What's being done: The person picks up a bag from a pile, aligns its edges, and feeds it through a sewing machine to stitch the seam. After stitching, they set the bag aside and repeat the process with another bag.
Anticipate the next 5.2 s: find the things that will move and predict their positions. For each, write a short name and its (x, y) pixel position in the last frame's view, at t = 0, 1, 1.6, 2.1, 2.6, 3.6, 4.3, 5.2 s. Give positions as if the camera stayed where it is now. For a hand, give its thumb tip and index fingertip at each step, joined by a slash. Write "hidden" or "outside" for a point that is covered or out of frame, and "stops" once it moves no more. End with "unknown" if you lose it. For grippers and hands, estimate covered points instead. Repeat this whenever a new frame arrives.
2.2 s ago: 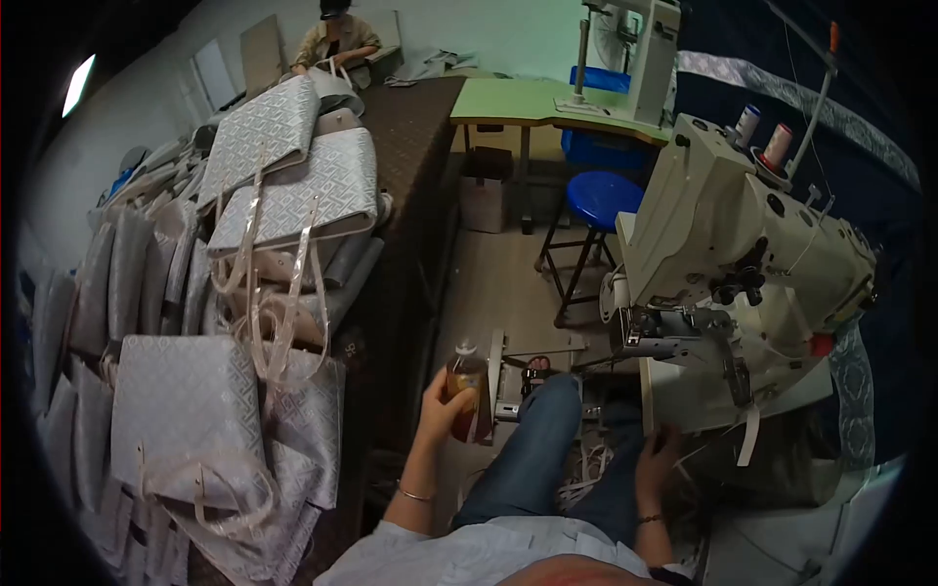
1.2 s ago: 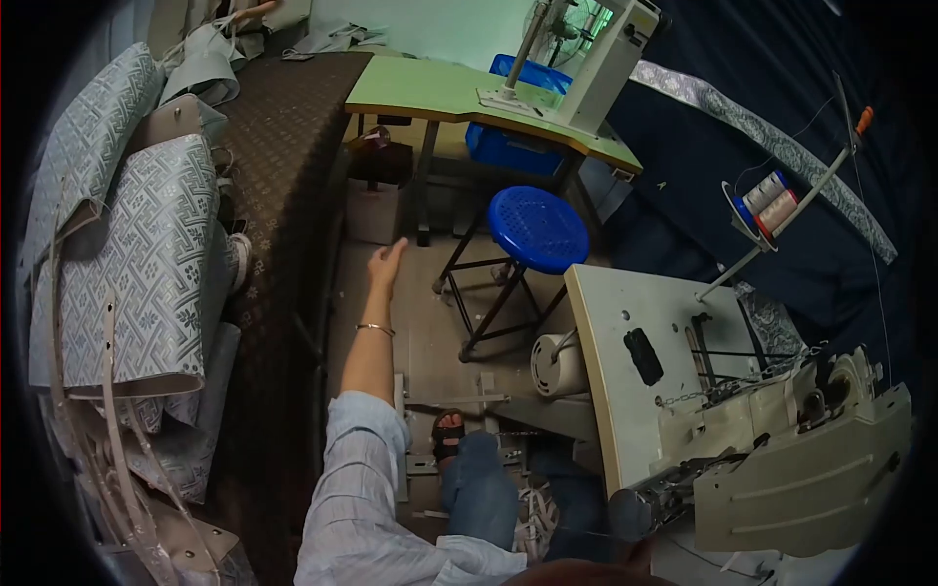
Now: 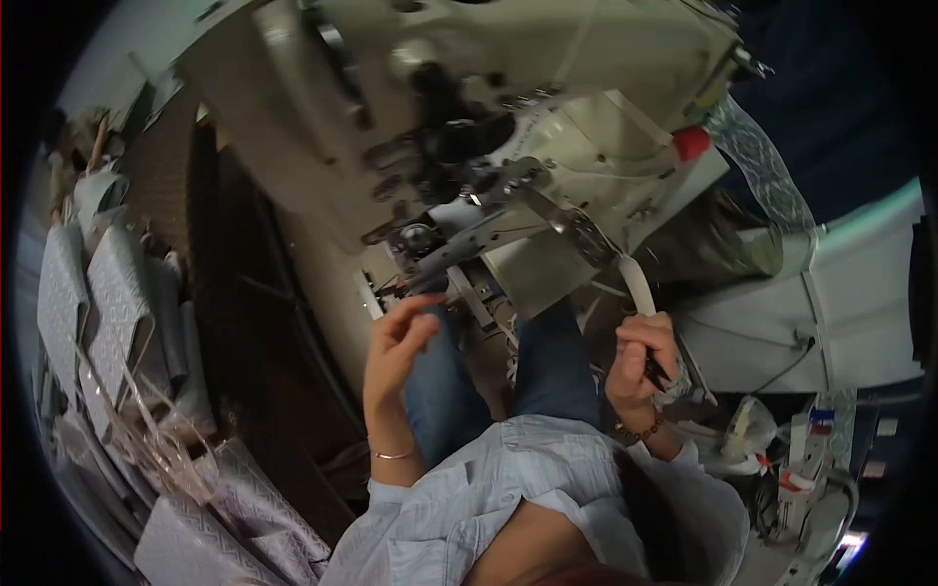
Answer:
black thread snips: (658, 374) (547, 344) (504, 349) hidden hidden hidden hidden (527, 275)
metal binding guide attachment: (569, 223) (495, 260) (470, 266) (473, 261) (458, 269) (479, 275) (486, 256) (476, 280)
pale binding tape: (638, 286) (498, 307) (451, 311) (514, 236) (452, 306) (462, 301) (503, 225) (577, 190)
left hand: (432, 320)/(435, 300) (485, 330)/(467, 334) (442, 328)/(429, 324) (449, 336)/(414, 302) (457, 307)/(441, 301) (453, 308)/(425, 287) (451, 306)/(434, 287) (442, 301)/(423, 291)
right hand: (632, 340)/(624, 330) (539, 316)/(510, 309) (478, 317)/(454, 329) (476, 324)/(464, 333) (478, 274)/(464, 247) (496, 289)/(482, 269) (529, 193)/(525, 186) (483, 290)/(466, 269)

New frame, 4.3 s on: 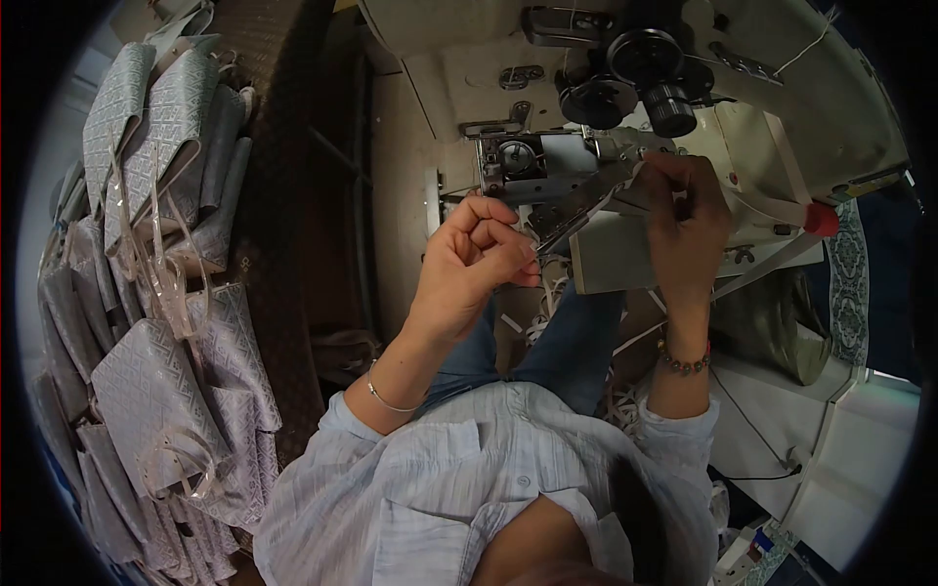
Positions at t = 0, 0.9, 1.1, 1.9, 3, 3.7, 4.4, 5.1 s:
black thread snips: hidden (619, 256) (581, 224) (616, 238) hidden hidden hidden hidden
metal binding guide attachment: (579, 212) (558, 232) (532, 188) (544, 153) (544, 153) hidden hidden hidden
pale binding tape: (623, 190) (727, 200) (727, 200) hidden hidden hidden hidden hidden
left hand: (521, 247)/(512, 218) (514, 237)/(498, 218) (461, 216)/(428, 161) (415, 186)/(450, 211) (205, 413)/(188, 418) (137, 111)/(118, 92) (181, 165)/(168, 128) unknown
right hand: (657, 173)/(657, 162) (563, 247)/(558, 216) (528, 210)/(530, 178) (621, 235)/(618, 212) (613, 240)/(603, 226) (619, 250)/(618, 233) (618, 244)/(615, 228) (619, 242)/(611, 229)

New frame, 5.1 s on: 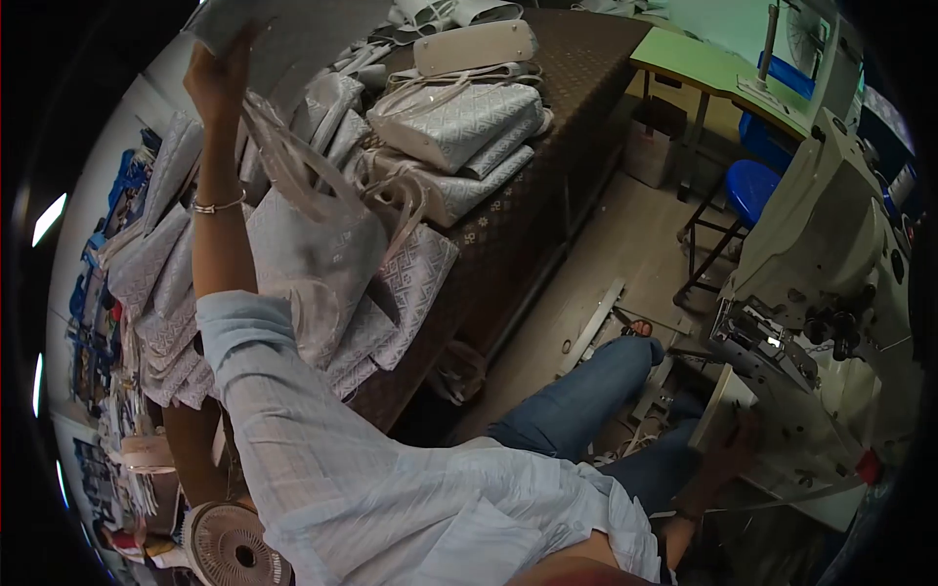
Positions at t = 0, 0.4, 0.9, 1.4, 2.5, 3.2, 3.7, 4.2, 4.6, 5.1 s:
pair of silver patterned handbags: (232, 22) (335, 157) (329, 157) (383, 175) stops
pair of silver patterned handbags: (151, 261) (151, 261) (151, 261) (162, 254) (150, 161) (313, 126) (328, 148) stops
silver patterned handbag: hidden hidden (164, 268) (164, 268) (164, 268) (164, 268) (164, 268) (173, 242) (98, 251) (157, 290)
left hand: (250, 36)/(236, 36) (296, 251)/(313, 211) (312, 274)/(309, 219) (155, 240)/(136, 208) (142, 215)/(117, 193) (342, 138)/(314, 113) (215, 170)/(164, 160) (143, 270)/(153, 288) (40, 242)/(47, 254) unknown

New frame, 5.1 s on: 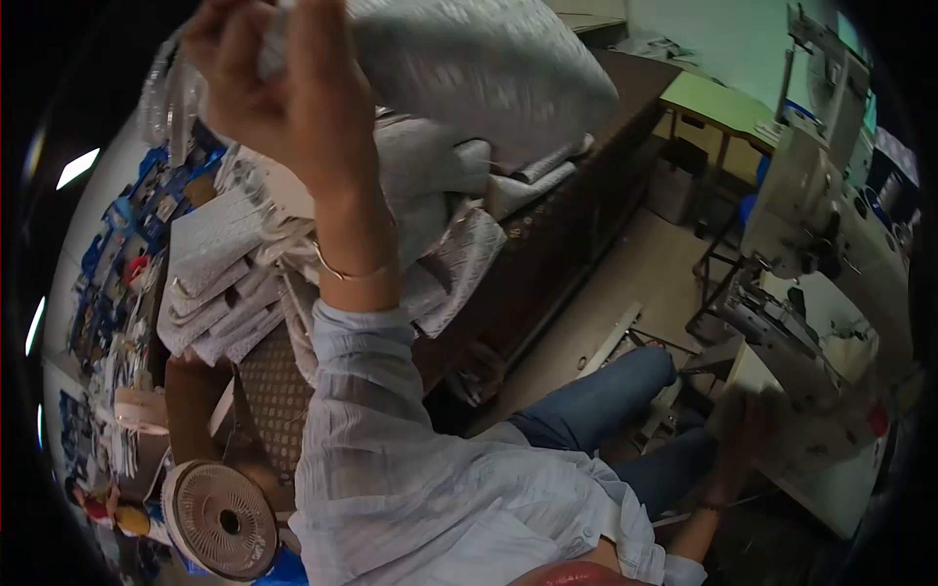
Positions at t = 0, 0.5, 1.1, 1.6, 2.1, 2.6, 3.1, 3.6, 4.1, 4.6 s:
silver patterned handbag: (462, 66) (634, 319) (627, 307) (625, 313) (641, 312) (546, 331) (577, 356) stops
left hand: outside/(302, 22) (639, 395)/(629, 391) (591, 347)/(611, 322) (672, 257)/(659, 253) (612, 349)/(619, 344) (638, 272)/(638, 268) (666, 309)/(665, 307) (655, 298)/(659, 306) (671, 313)/(675, 322) (679, 313)/(683, 318)
right hand: (741, 413)/(751, 397) (644, 402)/(656, 354) (599, 367)/(607, 350) (552, 344)/(553, 319) (638, 356)/(646, 330) (627, 298)/(632, 293) (627, 332)/(653, 330) (689, 367)/(696, 366) (639, 343)/(655, 328) (645, 338)/(644, 349)

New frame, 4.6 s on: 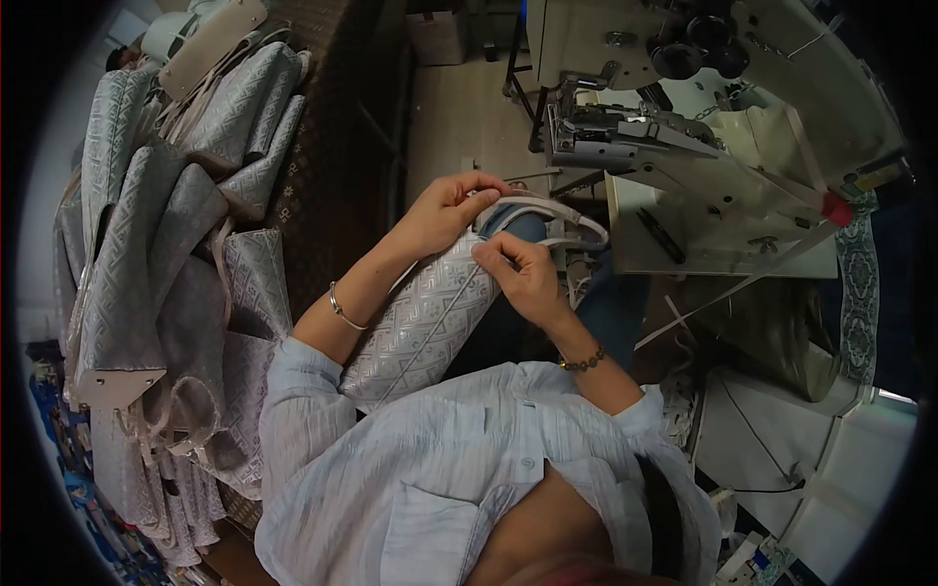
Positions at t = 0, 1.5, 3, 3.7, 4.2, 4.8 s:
silver patterned handbag: (425, 315) (462, 237) (453, 137) (455, 131) (455, 140) (456, 148)
left hand: (498, 194)/(509, 194) (528, 98)/(514, 129) (556, 55)/(566, 49) (557, 58)/(566, 49) (558, 60)/(569, 49) (558, 308)/(574, 274)
right hand: (474, 256)/(482, 262) (538, 176)/(548, 167) (549, 157)/(534, 153) (559, 156)/(535, 157) (560, 154)/(540, 150) (562, 145)/(541, 144)

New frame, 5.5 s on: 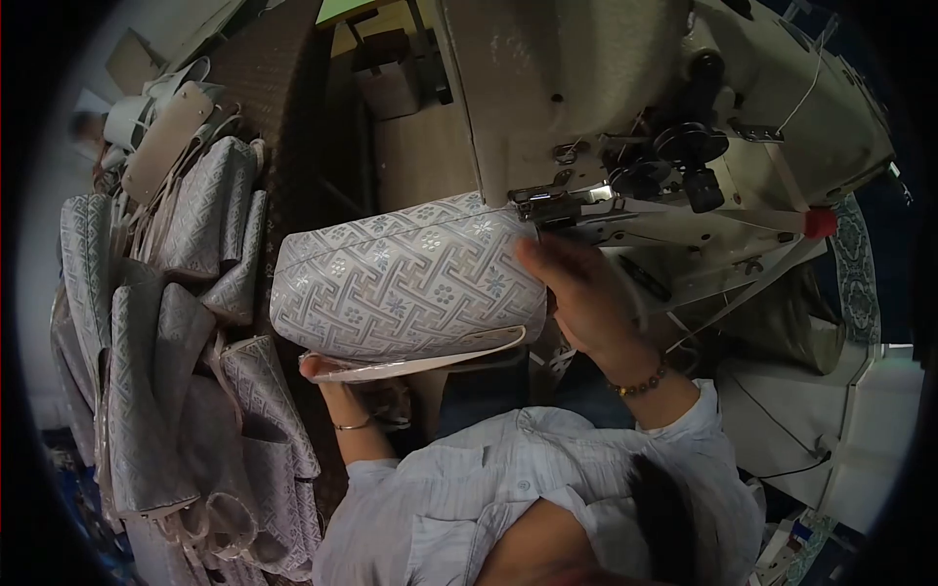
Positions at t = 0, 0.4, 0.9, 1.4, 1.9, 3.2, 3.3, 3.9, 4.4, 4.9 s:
silver patterned handbag: (410, 286) (417, 291) (425, 307) (424, 317) (422, 304) (402, 243) (400, 242) (420, 266) (423, 264) (423, 276)
left hand: (297, 378)/(331, 300) (309, 383)/(333, 300) (298, 376)/(326, 316) (264, 323)/(293, 293) (258, 271)/(295, 247) (248, 222)/(306, 195) (240, 228)/(298, 194) (430, 314)/(495, 276) (430, 284)/(506, 285) (436, 273)/(500, 248)
right hand: (524, 247)/(502, 244) (522, 251)/(509, 259) (525, 261)/(512, 259) (527, 261)/(522, 266) (530, 265)/(517, 258) (524, 301)/(518, 294) (522, 292)/(521, 298) (526, 269)/(518, 304) (530, 279)/(522, 277) (535, 239)/(521, 247)

